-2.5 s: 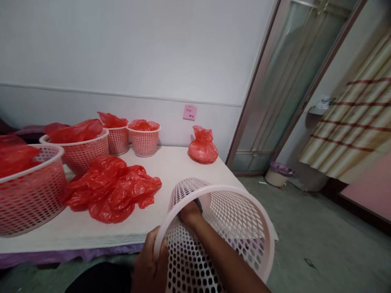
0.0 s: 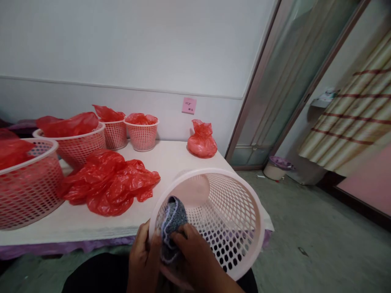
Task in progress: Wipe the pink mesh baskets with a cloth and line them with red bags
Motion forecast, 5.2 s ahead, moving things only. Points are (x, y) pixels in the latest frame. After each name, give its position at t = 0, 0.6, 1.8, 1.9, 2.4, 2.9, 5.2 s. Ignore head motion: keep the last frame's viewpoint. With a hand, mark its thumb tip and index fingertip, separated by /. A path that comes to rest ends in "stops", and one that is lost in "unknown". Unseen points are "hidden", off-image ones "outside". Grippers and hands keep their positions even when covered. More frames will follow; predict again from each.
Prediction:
pink mesh basket: (206, 221) (214, 229) (200, 208) (201, 208) (209, 225) (209, 232) (184, 214)
gray-blue cloth: (173, 226) (188, 222) (179, 237) (176, 226) (196, 219) (177, 251) hidden
left hand: (157, 230)/(158, 225) (162, 232)/(165, 224) (157, 221)/(156, 216) (160, 229)/(158, 221) (157, 228)/(159, 219) (152, 220)/(154, 207) (205, 176)/(201, 171)
right hand: (178, 253)/(173, 243) (192, 248)/(181, 241) (181, 265)/(177, 249) (175, 266)/(172, 246) (203, 234)/(196, 233) (189, 280)/(182, 274) unknown

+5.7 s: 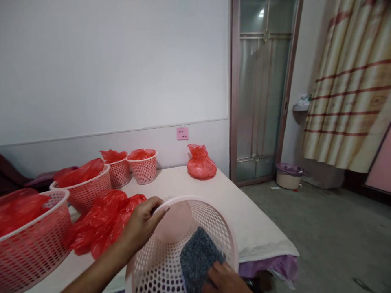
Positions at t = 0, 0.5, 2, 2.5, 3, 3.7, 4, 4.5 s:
pink mesh basket: (181, 244) (188, 248) hidden hidden (195, 265) (179, 248) (174, 242) (157, 227)
gray-blue cloth: (200, 259) (196, 228) (185, 242) (186, 256) (203, 280) (172, 286) (173, 277) (158, 260)
left hand: (167, 206)/(164, 215) (141, 237)/(139, 244) unknown
right hand: (211, 285)/(211, 288) (208, 225)/(208, 220) (176, 268)/(168, 251) (194, 262)/(186, 249) outside outside outside (165, 273)/(161, 271)

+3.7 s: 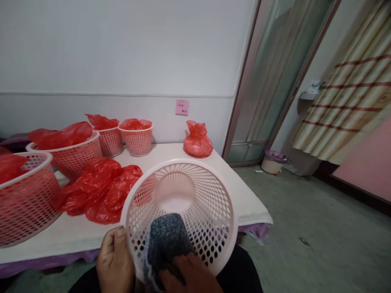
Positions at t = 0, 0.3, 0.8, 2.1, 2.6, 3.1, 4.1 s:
pink mesh basket: (179, 216) (174, 210) (157, 196) (166, 175) (183, 192) (208, 209) (174, 192)
gray-blue cloth: (168, 244) (171, 239) (158, 226) (180, 185) (236, 178) (179, 180) (170, 205)
left hand: (125, 227)/(129, 237) (124, 224)/(129, 231) (112, 209)/(121, 211) (158, 206)/(150, 203) (161, 173)/(156, 183) (170, 191)/(167, 196) (153, 191)/(155, 191)
right hand: (169, 278)/(165, 270) (175, 259)/(167, 257) (166, 237)/(162, 235) (196, 178)/(192, 173) (249, 173)/(242, 168) (176, 215)/(164, 186) (163, 231)/(158, 202)

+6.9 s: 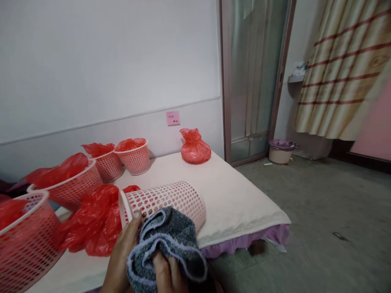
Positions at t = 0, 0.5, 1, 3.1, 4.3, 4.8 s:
pink mesh basket: (164, 213) (161, 218) (159, 217) (145, 227) (159, 198) (180, 187)
gray-blue cloth: hidden (193, 216) (196, 201) (185, 205) (199, 196) (182, 205)
left hand: (140, 217)/(143, 213) (166, 258)/(170, 235) (162, 252)/(162, 244) (148, 281)/(162, 256) (166, 160)/(166, 171) (162, 159)/(168, 161)

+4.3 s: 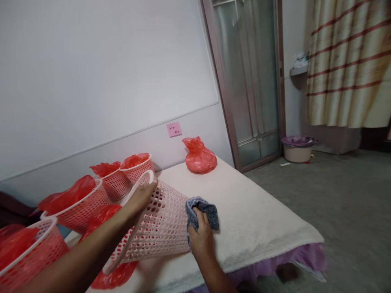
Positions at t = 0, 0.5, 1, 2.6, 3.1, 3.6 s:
pink mesh basket: (154, 224) (178, 207) (174, 207) (166, 214) (163, 207) (164, 217)
gray-blue cloth: (202, 214) (181, 229) (200, 214) (186, 223) (188, 222) (210, 213)
left hand: (159, 179)/(161, 191) (157, 178)/(164, 179) unknown
right hand: (195, 224)/(192, 207) (163, 255)/(167, 226) (185, 225)/(190, 208) (177, 253)/(174, 226) (176, 245)/(178, 220) (194, 221)/(200, 206)

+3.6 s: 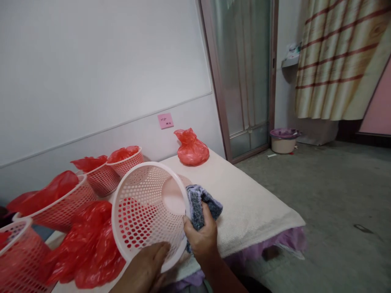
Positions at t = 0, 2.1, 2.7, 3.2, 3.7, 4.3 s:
pink mesh basket: (153, 213) (154, 196) (157, 211) (154, 203) (157, 195) (141, 212)
gray-blue cloth: (202, 206) (171, 231) (192, 212) (187, 207) (184, 214) (181, 223)
left hand: (157, 273)/(173, 249) (144, 194)/(147, 191) (168, 255)/(168, 226) (147, 248)/(155, 237) (137, 208)/(139, 213) (115, 218)/(120, 207)
right hand: (185, 215)/(191, 199) (151, 261)/(157, 230) (177, 227)/(179, 206) (176, 221)/(177, 203) unknown

